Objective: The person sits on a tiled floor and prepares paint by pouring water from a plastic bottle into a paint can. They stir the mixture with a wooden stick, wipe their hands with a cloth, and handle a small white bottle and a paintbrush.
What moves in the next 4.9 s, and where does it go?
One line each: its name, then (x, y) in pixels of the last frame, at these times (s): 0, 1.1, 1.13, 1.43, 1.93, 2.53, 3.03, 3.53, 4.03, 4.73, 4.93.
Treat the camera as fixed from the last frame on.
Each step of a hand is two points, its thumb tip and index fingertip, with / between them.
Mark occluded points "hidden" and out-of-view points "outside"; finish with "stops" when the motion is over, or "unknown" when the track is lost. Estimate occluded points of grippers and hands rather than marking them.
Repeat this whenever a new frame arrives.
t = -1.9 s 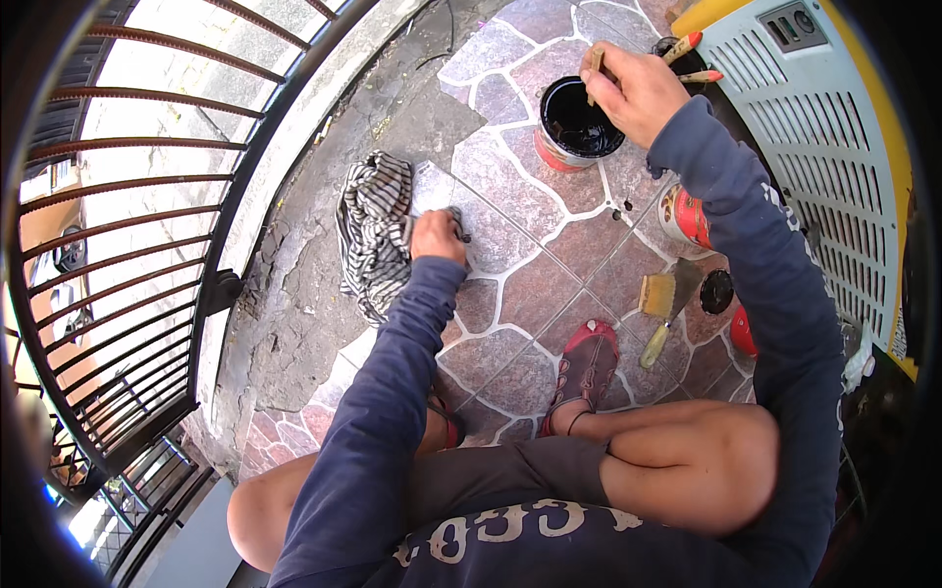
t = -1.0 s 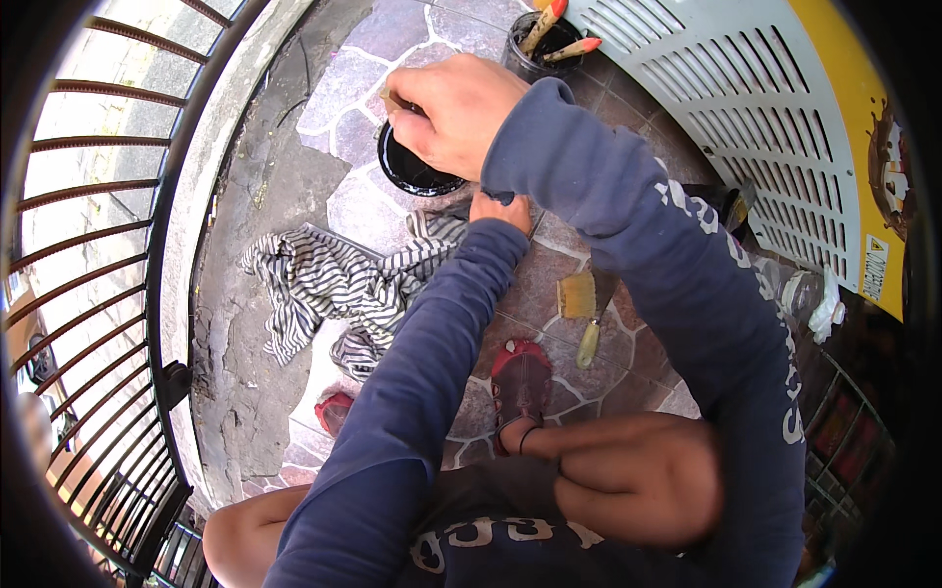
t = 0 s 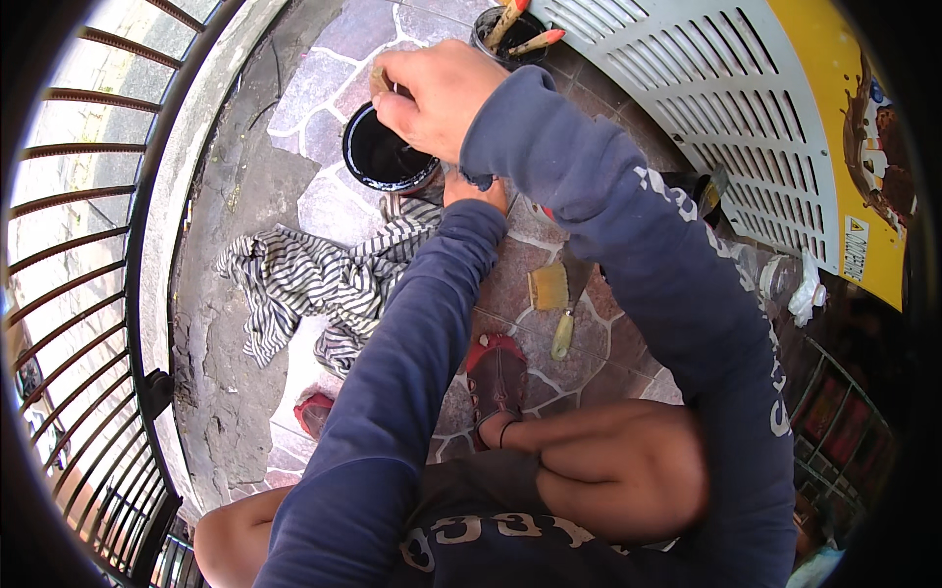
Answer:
striped cloth: (321, 282) (333, 302) (332, 302) (330, 301) (290, 308) (252, 305) stops
wooden stirring stick: (383, 91) (402, 102) (396, 102) (396, 91) (419, 94) (416, 206) (393, 189) (380, 205) (377, 201) (365, 201) (370, 215)
paintbrush with red-tipped wooden handle: (503, 25) (503, 25) (503, 25) (503, 25) (503, 25) (503, 25) (503, 25) (501, 28) (553, 16) (533, 32) (550, 24)
left hand: (496, 201)/(493, 192) (495, 287)/(491, 284) (496, 291)/(492, 288) (492, 307)/(492, 299) (400, 333)/(395, 314) (387, 180)/(427, 185) (379, 184)/(395, 208) (365, 194)/(387, 217) (362, 193)/(381, 218) (353, 190)/(371, 213) (357, 203)/(379, 224)
right hand: (383, 103)/(387, 93) (389, 99)/(397, 93) (386, 100)/(394, 94) (380, 88)/(388, 86) (425, 85)/(416, 82) (424, 243)/(413, 214) (535, 18)/(547, 28) (499, 9)/(518, 15) outside/(587, 5) (557, 10)/(566, 16) (579, 18)/(588, 27)

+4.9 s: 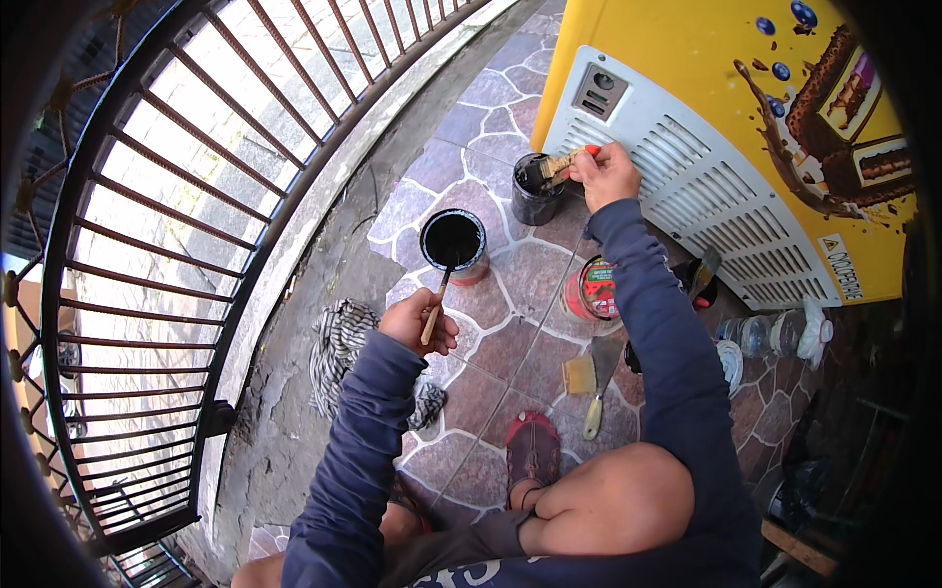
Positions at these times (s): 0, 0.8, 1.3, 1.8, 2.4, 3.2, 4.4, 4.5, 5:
paintbrush with red-tipped wooden handle: (559, 163) (491, 237) (488, 246) (485, 243) (484, 236) (469, 255) (466, 262) (465, 262) (471, 244)
left hand: (431, 292)/(445, 309) (431, 308)/(441, 318) (436, 305)/(450, 316) (415, 306)/(429, 316) (406, 320)/(422, 332) (414, 309)/(424, 322) (425, 308)/(427, 324) (425, 306)/(427, 320) (417, 321)/(417, 335)
right hand: (580, 154)/(587, 160) (539, 212)/(536, 215) (514, 240)/(516, 234) (512, 250)/(513, 237) (501, 238)/(504, 226) (511, 271)/(493, 255) (500, 290)/(486, 267) (495, 292)/(483, 269) (498, 261)/(487, 244)

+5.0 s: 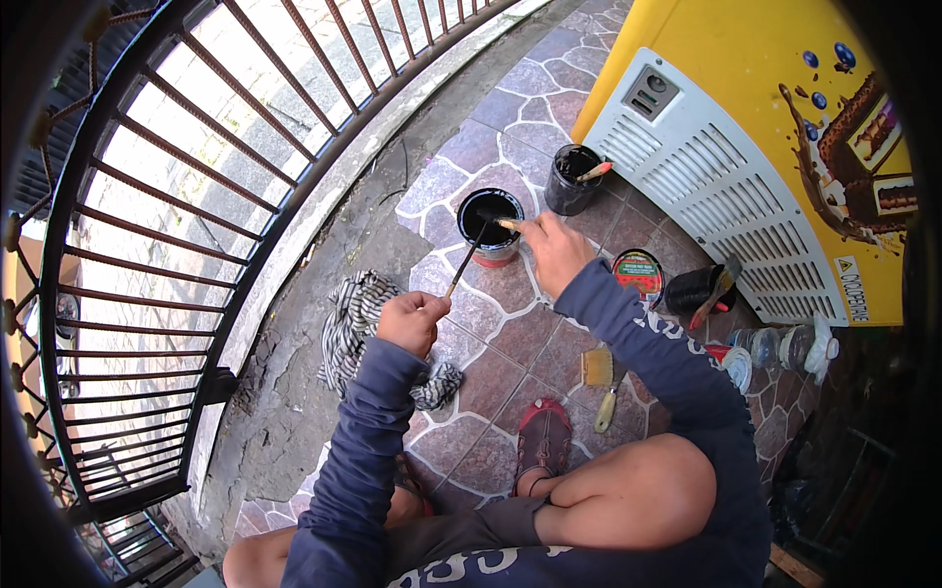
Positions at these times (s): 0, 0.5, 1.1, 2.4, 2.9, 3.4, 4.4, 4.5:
left hand: (447, 296)/(446, 311) (460, 294)/(447, 303) (456, 301)/(443, 314) (451, 294)/(439, 297) (447, 295)/(434, 301) (451, 295)/(442, 306) (432, 315)/(422, 320) (427, 316)/(416, 324)
right hand: (533, 244)/(524, 226) (541, 277)/(521, 248) (528, 248)/(522, 230) (529, 268)/(522, 244) (519, 251)/(518, 234) (543, 243)/(543, 227) (546, 249)/(533, 228) (550, 260)/(536, 240)

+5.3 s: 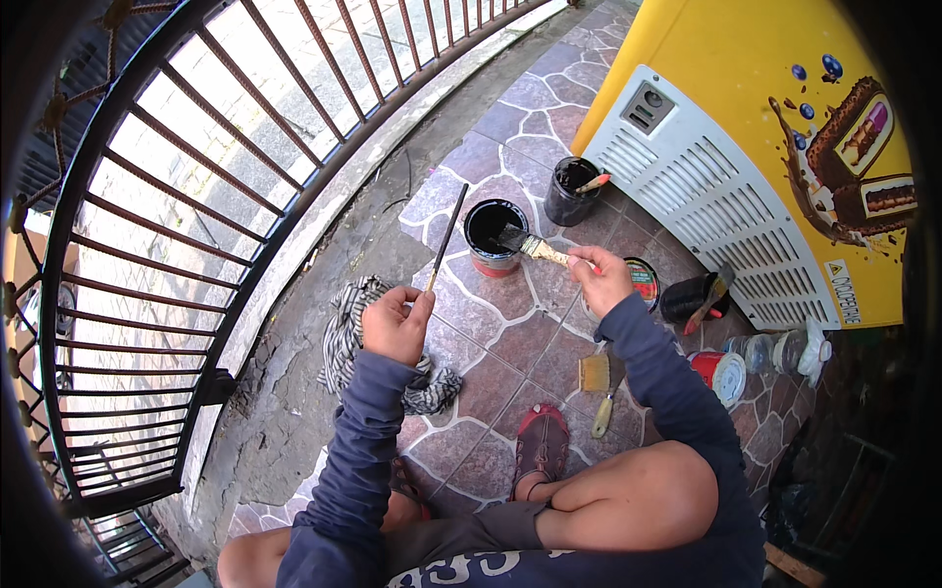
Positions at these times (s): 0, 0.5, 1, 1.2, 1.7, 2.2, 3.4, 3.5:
striped cloth: (350, 335) (350, 335) (350, 335) (350, 335) (403, 356) (372, 348) (374, 358) (373, 357)
wooden stirring stick: (445, 244) (463, 229) (574, 203) (576, 183) hidden hidden hidden hidden
paintbrush with red-tipped wooden handle: (545, 251) (537, 260) (554, 299) (541, 286) (556, 254) (557, 230) (552, 242) (548, 245)
left hand: (430, 293)/(424, 303) (446, 290)/(450, 291) (577, 226)/(571, 238) (577, 180)/(569, 201) (403, 323)/(376, 287) (440, 404)/(438, 383) (453, 441)/(454, 427) (448, 440)/(451, 430)
right hand: (571, 258)/(569, 254) (563, 273)/(561, 264) (561, 310)/(556, 297) (560, 305)/(554, 293) (592, 281)/(582, 266) (547, 257)/(549, 278) (502, 283)/(536, 252) (495, 284)/(536, 245)

